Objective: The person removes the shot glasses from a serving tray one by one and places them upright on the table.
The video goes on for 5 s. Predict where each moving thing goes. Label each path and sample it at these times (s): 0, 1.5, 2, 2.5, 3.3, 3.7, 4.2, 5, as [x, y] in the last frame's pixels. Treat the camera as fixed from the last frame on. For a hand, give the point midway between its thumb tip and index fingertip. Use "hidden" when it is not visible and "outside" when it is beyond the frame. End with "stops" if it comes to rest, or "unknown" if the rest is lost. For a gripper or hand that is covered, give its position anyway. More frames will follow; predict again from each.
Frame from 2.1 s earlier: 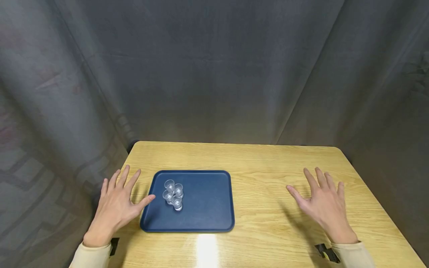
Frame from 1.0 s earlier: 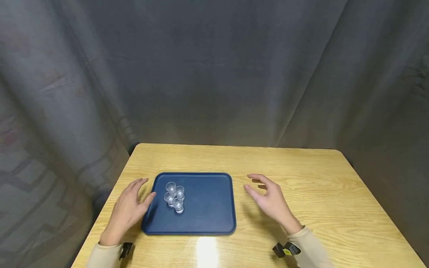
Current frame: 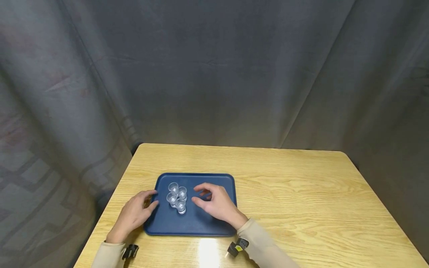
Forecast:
clear shot glass: [181, 207] [180, 205] [182, 204] [189, 204] [209, 196] [219, 190] [235, 187] [268, 185]
right hand: [193, 197] [178, 207] [180, 205] [188, 203] [210, 196] [220, 190] [237, 187] [273, 183]

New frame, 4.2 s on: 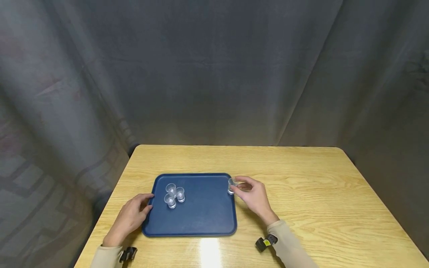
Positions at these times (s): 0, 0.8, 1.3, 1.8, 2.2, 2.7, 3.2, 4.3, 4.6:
clear shot glass: [233, 186] [265, 183] [279, 181] [284, 181] stops
right hand: [235, 186] [271, 181] [286, 178] [292, 179] [292, 180] [292, 175] [273, 171] [224, 181] [209, 187]

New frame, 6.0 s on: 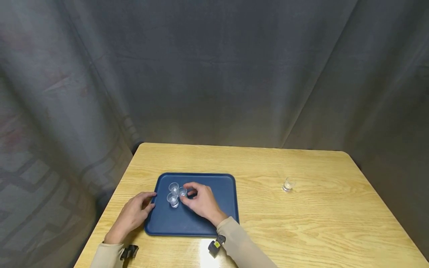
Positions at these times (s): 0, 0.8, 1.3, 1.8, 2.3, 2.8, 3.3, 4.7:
clear shot glass: [183, 194] [185, 194] [193, 194] [205, 193] [221, 191] [238, 190] [261, 188] [284, 189]
right hand: [182, 194] [184, 195] [193, 194] [206, 192] [223, 191] [242, 189] [267, 186] [291, 188]

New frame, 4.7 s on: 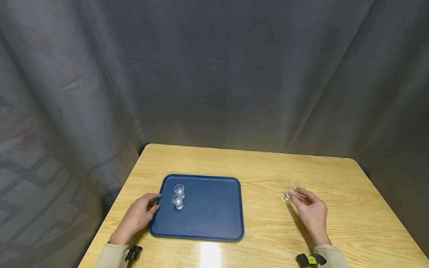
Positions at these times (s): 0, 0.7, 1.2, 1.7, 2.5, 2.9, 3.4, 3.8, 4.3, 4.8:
right hand: [297, 193] [298, 193] [304, 194] [294, 189] [256, 189] [241, 191] [221, 195] [203, 197] [184, 201] [178, 202]

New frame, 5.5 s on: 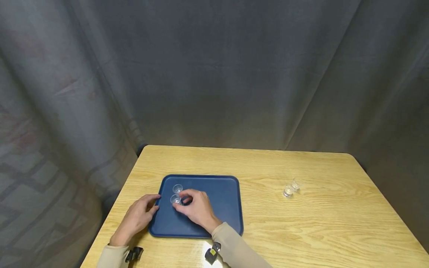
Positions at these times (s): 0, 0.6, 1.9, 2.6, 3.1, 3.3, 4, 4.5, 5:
clear shot glass: [176, 200] [181, 199] [218, 196] [242, 195] [260, 195] [267, 196] [285, 197] [293, 196] [294, 192]
right hand: [176, 202] [182, 200] [220, 197] [246, 196] [265, 195] [274, 194] [293, 194] [302, 195] [303, 192]

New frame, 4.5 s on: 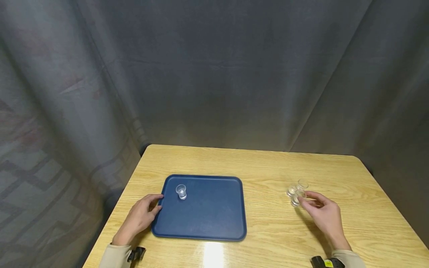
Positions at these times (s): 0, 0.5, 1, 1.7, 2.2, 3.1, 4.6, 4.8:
right hand: [306, 197] [307, 195] [307, 194] [297, 189] [272, 189] [232, 192] [182, 194] [182, 193]

